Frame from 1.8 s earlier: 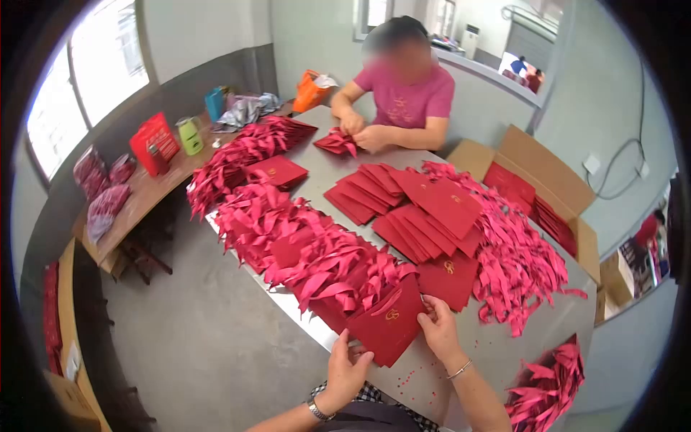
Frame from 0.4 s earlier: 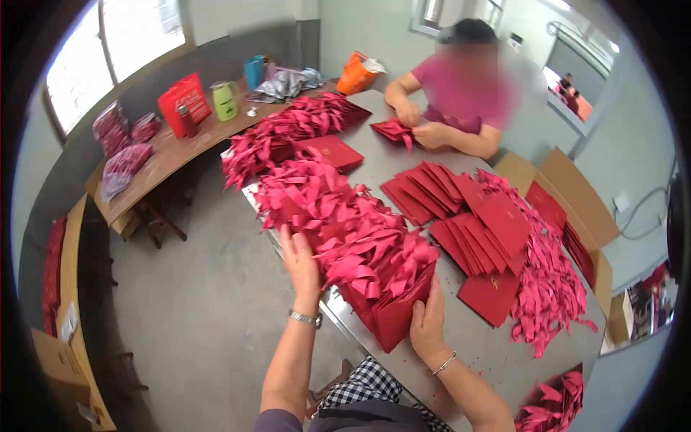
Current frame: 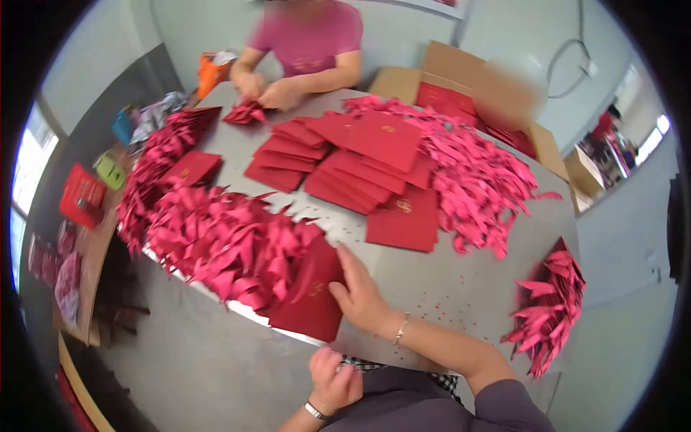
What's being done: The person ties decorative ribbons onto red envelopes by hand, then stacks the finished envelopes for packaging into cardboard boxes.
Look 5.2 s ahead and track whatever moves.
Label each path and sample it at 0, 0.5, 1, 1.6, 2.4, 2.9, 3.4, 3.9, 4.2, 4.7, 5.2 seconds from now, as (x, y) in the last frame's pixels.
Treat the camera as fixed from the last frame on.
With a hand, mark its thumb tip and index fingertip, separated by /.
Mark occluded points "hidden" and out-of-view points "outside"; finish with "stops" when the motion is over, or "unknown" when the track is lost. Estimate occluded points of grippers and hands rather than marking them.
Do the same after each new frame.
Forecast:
large red bag with gold logo and ribbon: (313, 294) (350, 294) stops
small red envelope with gold logo: (403, 220) (405, 239) (427, 269) (461, 320) (432, 294) stops
small red envelope with gold logo: hidden (415, 198) (407, 215) (435, 265) hidden hidden hidden hidden hidden hidden hidden
stack of small red envelopes with pink ribbons: (548, 308) (548, 308) (548, 308) (548, 308) (548, 308) (552, 305) (535, 312) (532, 323) (522, 322) (526, 330) (542, 327)
left hand: (356, 372)/(354, 361) (398, 334)/(404, 318) (400, 292)/(400, 271) (417, 297)/(415, 271) (409, 291)/(403, 259) (428, 301)/(416, 267) (439, 303)/(416, 269) (423, 300)/(420, 272) (499, 382)/(526, 363) (521, 353)/(545, 342) (482, 335)/(501, 313)
right hand: (334, 284)/(343, 247) (410, 278)/(413, 248) (403, 224)/(411, 197) (457, 300)/(467, 269) (454, 276)/(463, 249) (570, 263)/(579, 256) (549, 293)/(559, 283) (572, 277)/(574, 274) (563, 270)/(563, 267) (560, 299)/(561, 294) (580, 281)/(580, 273)

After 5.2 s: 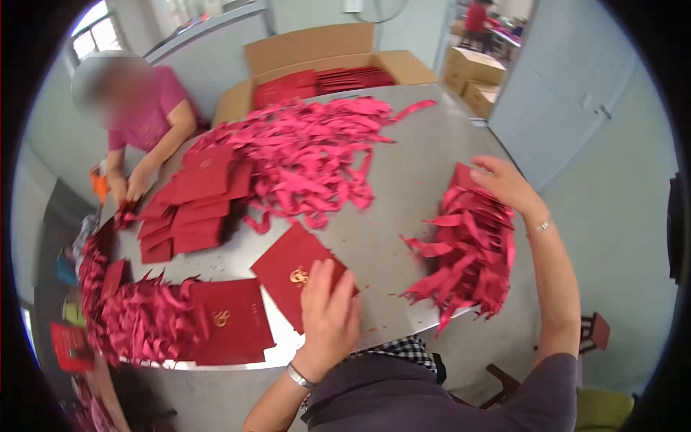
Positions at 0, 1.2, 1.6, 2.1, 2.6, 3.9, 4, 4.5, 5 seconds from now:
small red envelope with gold logo: (304, 279) (334, 331) (335, 334) (331, 340) (335, 339) (333, 335) (336, 333) (338, 336) (342, 342)
pink ribbon: hidden (362, 271) (376, 276) (359, 286) (355, 285) (377, 296) (376, 295) (313, 314) (319, 313)
left hand: (353, 302)/(348, 274) (306, 302)/(300, 291) (303, 308)/(301, 300) (299, 318)/(299, 311) (303, 317)/(303, 308) (315, 318)/(320, 314) (317, 317)/(321, 314) (260, 304)/(259, 302) (290, 345)/(284, 330)
right hand: (471, 174)/(472, 165) (330, 227)/(337, 221) (327, 287)/(325, 282) (314, 316)/(315, 310) (310, 310)/(318, 308) (314, 326)/(324, 318) (315, 327)/(323, 316) (323, 322)/(332, 317) (325, 321)/(330, 315)

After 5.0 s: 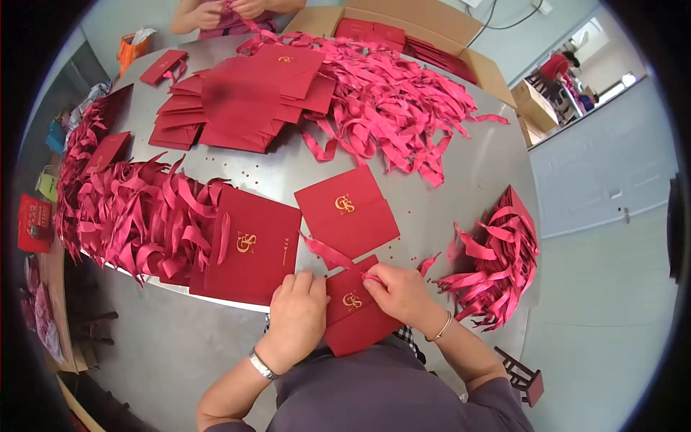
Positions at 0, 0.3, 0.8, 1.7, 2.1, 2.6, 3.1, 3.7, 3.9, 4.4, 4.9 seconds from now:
pink ribbon: (362, 271) (368, 279) (397, 282) (360, 267) (360, 267) (362, 268) (357, 266) (346, 260) (353, 261) stops
left hand: (320, 298)/(322, 280) (326, 303)/(319, 294) (330, 296)/(322, 288) stops
right hand: (367, 283)/(372, 278) (395, 293)/(397, 281) (476, 312)/(484, 300) (351, 308)/(346, 292) (347, 303)/(348, 296) (347, 301)/(349, 297) (341, 295)/(343, 292) (341, 291)/(340, 280) (339, 292)/(337, 276) (343, 298)/(338, 278) (339, 294)/(334, 280)

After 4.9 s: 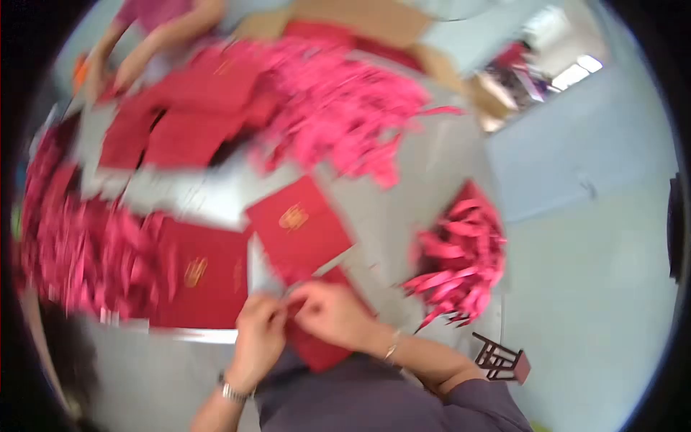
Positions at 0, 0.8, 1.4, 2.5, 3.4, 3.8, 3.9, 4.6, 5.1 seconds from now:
small red envelope with gold logo: (327, 321) (334, 324) (325, 323) (324, 324) (324, 322) (322, 320) (321, 320) (324, 314) (340, 314)
pink ribbon: (308, 278) (314, 282) (311, 280) (308, 280) (314, 282) (315, 283) (315, 282) (302, 275) (330, 288)
left hand: (280, 314)/(282, 307) (290, 319)/(291, 308) (288, 316)/(290, 307) (287, 319)/(288, 310) (287, 316)/(292, 308) (286, 317)/(291, 308) (286, 317)/(291, 308) (285, 314)/(291, 302) (298, 317)/(302, 313)
right hand: (300, 312)/(292, 297) (307, 321)/(299, 293) (307, 319)/(305, 297) (307, 316)/(298, 294) (318, 321)/(313, 298) (310, 318)/(309, 312) (310, 317)/(307, 311) (298, 306)/(300, 300) (310, 325)/(312, 314)

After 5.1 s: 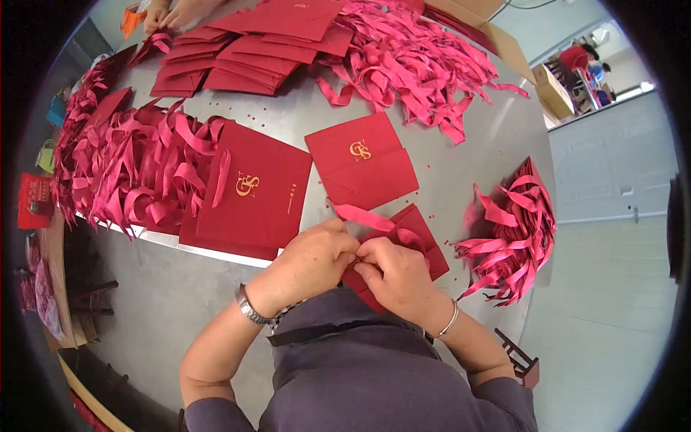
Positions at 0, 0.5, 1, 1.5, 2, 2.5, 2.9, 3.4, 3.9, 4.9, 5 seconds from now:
small red envelope with gold logo: (394, 257) (401, 238) (392, 237) (394, 237) (389, 246) (400, 256) (399, 256) (402, 258) (392, 275) (402, 209) (401, 208)
pink ribbon: (389, 227) (397, 211) (381, 192) (390, 210) (378, 239) (382, 241) (376, 242) (376, 247) (364, 268) (393, 151) (391, 148)
left hand: (348, 254)/(353, 249) (353, 231)/(357, 231) (303, 172)/(310, 158) (370, 190)/(378, 183) (370, 209)/(371, 207) (352, 225)/(357, 221) (334, 224)/(345, 217) (367, 288)/(352, 277) (336, 300)/(331, 294) (375, 242)/(382, 236) (392, 220)/(398, 211)
right hand: (359, 264)/(364, 251) (385, 278)/(383, 252) (397, 267)/(434, 209) (405, 258)/(418, 221) (388, 218)/(397, 224) (401, 230)/(404, 220) (405, 230)/(407, 224) (409, 236)/(410, 228) (432, 275)/(431, 239) (432, 147)/(434, 137) (430, 118)/(433, 110)

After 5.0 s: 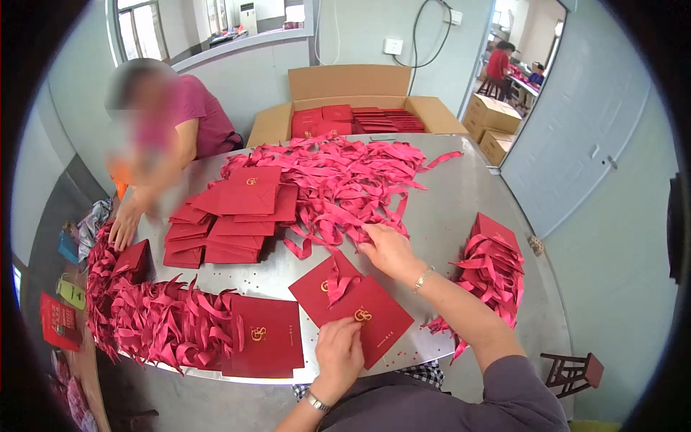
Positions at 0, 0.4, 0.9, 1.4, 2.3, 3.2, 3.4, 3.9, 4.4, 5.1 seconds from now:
small red envelope with gold logo: (365, 320) (370, 320) (372, 314) (372, 314) (372, 314) (372, 314) (372, 314) (370, 323) (370, 336) (370, 340)
pink ribbon: (340, 285) (336, 282) (342, 283) (342, 283) (342, 283) (342, 283) (342, 283) (346, 278) (341, 297) (339, 307)
pink ribbon: (362, 235) (383, 277) (364, 250) (364, 255) hidden (435, 314) (423, 315) (396, 333) (394, 344) (397, 345)
left hand: (356, 332)/(357, 326) (361, 308)/(353, 291) (361, 308)/(352, 291) (362, 309)/(354, 292) (363, 298)/(363, 293) (385, 323)/(387, 324) (389, 332)/(391, 334) (359, 300)/(356, 287) (360, 318)/(359, 310) (362, 324)/(363, 313)
right hand: (365, 246)/(367, 237) (401, 302)/(408, 302) (372, 272)/(379, 261) (373, 271)/(372, 261) (390, 303)/(388, 303) (390, 320)/(386, 309) (393, 320)/(387, 315) (389, 296)/(384, 293) (375, 319)/(379, 314) (371, 315)/(376, 314)

